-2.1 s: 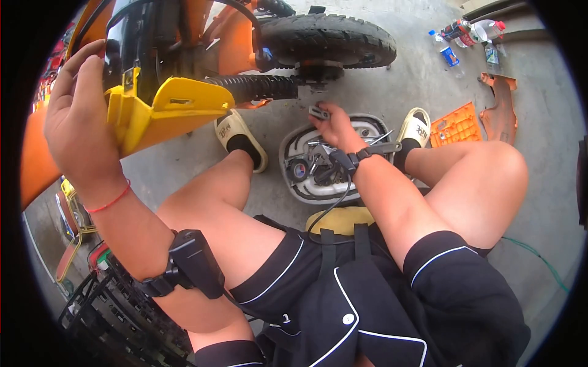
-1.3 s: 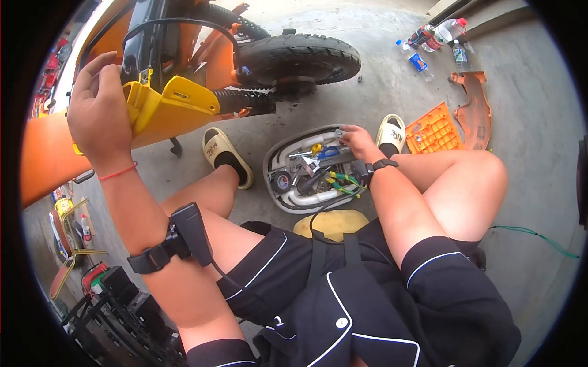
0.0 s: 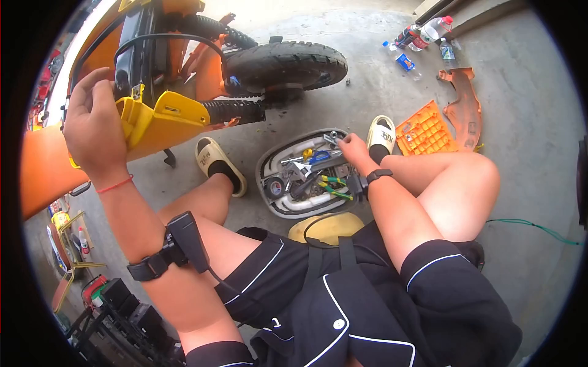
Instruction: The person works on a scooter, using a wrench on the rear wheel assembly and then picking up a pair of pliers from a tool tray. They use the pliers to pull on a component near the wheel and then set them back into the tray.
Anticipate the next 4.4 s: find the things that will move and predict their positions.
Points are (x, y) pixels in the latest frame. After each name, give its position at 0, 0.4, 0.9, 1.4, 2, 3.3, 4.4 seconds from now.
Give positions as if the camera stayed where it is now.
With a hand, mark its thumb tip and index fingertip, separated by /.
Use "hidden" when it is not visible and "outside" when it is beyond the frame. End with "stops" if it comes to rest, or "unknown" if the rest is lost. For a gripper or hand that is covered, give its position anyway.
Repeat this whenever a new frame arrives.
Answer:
green and yellow handled pliers: (332, 185) (332, 185) (322, 185) (323, 167) (282, 129) (274, 138) (281, 139)
orange and yellow scooter: (167, 81) (163, 90) (156, 92) (155, 75) (168, 52) (156, 82) (153, 93)
left hand: (101, 83)/(105, 72) (101, 78)/(106, 70) (106, 60)/(107, 57) (121, 24)/(123, 22) (116, 28)/(123, 24) (105, 93)/(112, 80) (280, 171)/(263, 156)
right hand: (339, 140)/(342, 140) (333, 184)/(334, 176) (332, 189)/(333, 177) (335, 179)/(337, 178) (284, 143)/(275, 142) (278, 152)/(261, 144) (285, 155)/(269, 143)

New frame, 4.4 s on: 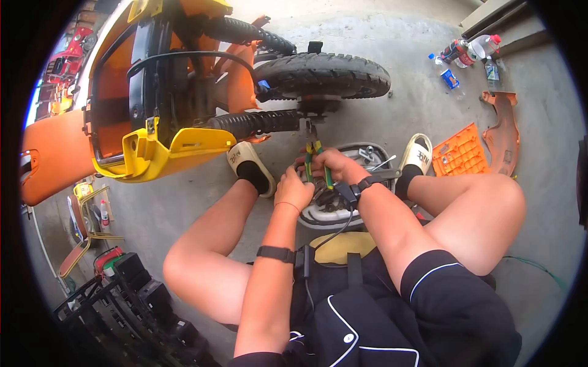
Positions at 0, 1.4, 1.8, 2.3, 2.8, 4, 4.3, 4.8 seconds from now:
left hand: (310, 184)/(295, 166) (323, 185)/(297, 164) (333, 180)/(293, 168) (317, 176)/(292, 168) (310, 173)/(295, 170) (322, 172)/(296, 167) stops
right hand: (318, 167)/(302, 152) (316, 165)/(296, 149) (315, 164)/(295, 150) (310, 164)/(293, 151) stops

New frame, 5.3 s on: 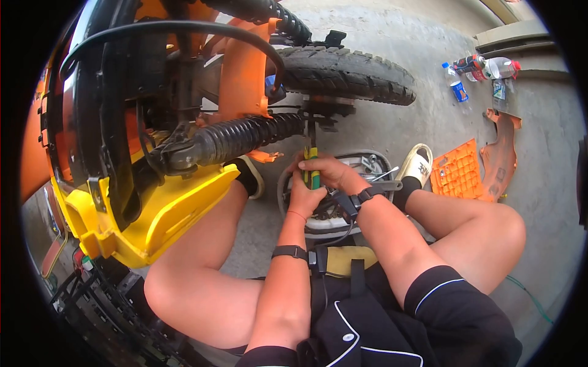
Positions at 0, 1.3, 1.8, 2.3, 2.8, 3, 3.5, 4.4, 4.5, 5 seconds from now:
left hand: (324, 186)/(305, 159) (331, 195)/(311, 173) (306, 174)/(305, 169) (299, 175)/(291, 168) (329, 186)/(292, 172) (325, 184)/(291, 173) (323, 183)/(293, 170) (317, 201)/(323, 185) (314, 201)/(322, 185) (314, 197)/(323, 182)
right hand: (302, 165)/(297, 160) (318, 180)/(300, 161) (320, 170)/(295, 154) (311, 169)/(293, 160) (311, 167)/(300, 159) (311, 168)/(302, 159) (306, 168)/(298, 160) (299, 161)/(298, 164) (298, 162)/(299, 166) (297, 162)/(306, 168)

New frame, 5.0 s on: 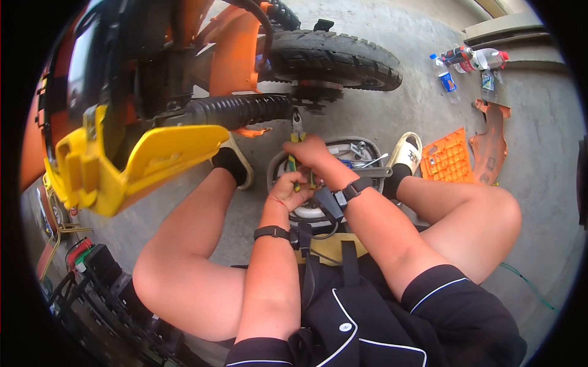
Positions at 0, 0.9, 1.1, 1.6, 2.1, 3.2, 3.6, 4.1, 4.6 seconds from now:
green and yellow handled pliers: (297, 139) (342, 158) (327, 155) (297, 147) (301, 139) (296, 137) (299, 137) stops
left hand: (304, 181)/(312, 166) (355, 190)/(338, 165) (342, 176)/(327, 165) (319, 168)/(279, 160) (328, 169)/(284, 150) (309, 164)/(278, 147) (313, 160)/(286, 147) (316, 161)/(286, 144) (312, 173)/(302, 143)
right hand: (286, 147)/(295, 154) (327, 178)/(328, 168) (317, 173)/(319, 162) (297, 166)/(285, 158) (305, 155)/(294, 144) (296, 153)/(284, 141) (292, 139)/(282, 139) (284, 137)/(280, 144) (287, 141)/(293, 145)

